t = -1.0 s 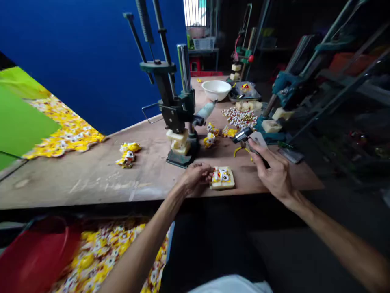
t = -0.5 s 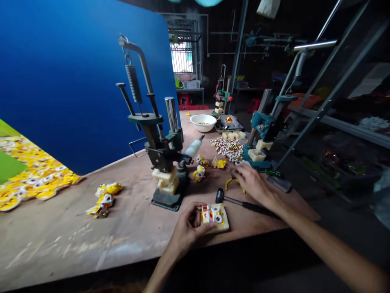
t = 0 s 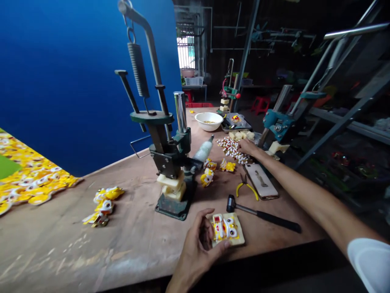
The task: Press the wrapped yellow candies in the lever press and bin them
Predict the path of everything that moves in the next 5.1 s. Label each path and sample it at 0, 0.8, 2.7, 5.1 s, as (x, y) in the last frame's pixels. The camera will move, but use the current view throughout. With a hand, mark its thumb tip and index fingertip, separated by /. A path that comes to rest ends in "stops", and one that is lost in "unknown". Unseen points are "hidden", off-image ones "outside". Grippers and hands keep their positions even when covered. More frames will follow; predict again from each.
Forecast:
left hand: (230, 242)/(215, 211) (219, 243)/(217, 238) (141, 239)/(131, 234) (119, 205)/(106, 200)
right hand: (234, 151)/(237, 150) (233, 236)/(226, 221) unknown

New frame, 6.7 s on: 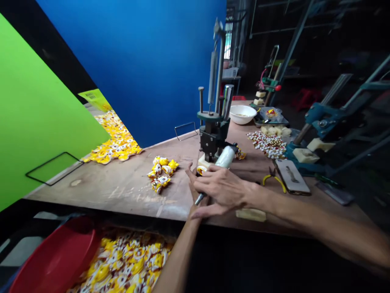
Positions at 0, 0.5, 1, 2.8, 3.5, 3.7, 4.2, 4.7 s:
press lever with white handle: (224, 159) (239, 141) (239, 141) (240, 134) (237, 140) stops
yellow and white candy: (202, 170) (188, 183) hidden hidden hidden hidden hidden hidden
yellow and white candy: (240, 155) (242, 168) (243, 174) hidden hidden hidden hidden hidden
left hand: (212, 178)/(200, 169) (193, 186)/(185, 179) (192, 197)/(183, 188) unknown

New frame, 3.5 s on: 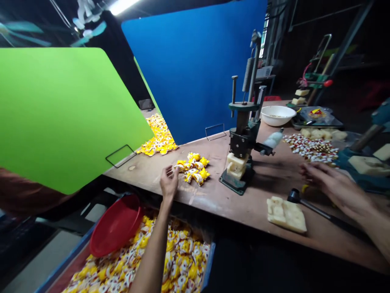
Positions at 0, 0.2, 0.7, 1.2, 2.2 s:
left hand: (177, 167)/(170, 166) (189, 174)/(176, 168) (208, 177)/(201, 165) (179, 161)/(177, 158) (190, 174)/(180, 163)
right hand: (306, 169)/(303, 167) (299, 180)/(298, 176) (315, 212)/(305, 201) unknown

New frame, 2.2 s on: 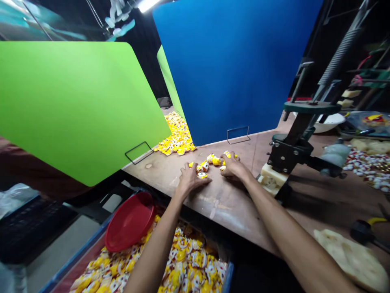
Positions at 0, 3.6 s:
red plastic basin: (130, 221) (116, 228)
left hand: (210, 180)/(198, 166) (114, 266)/(119, 267)
right hand: (222, 175)/(222, 159) (143, 221)/(148, 218)

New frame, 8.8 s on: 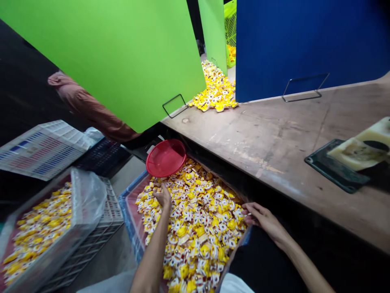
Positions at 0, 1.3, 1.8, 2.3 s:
right hand: (245, 206)/(243, 209) (272, 215)/(266, 210) (270, 214)/(265, 210) (280, 217)/(273, 213)

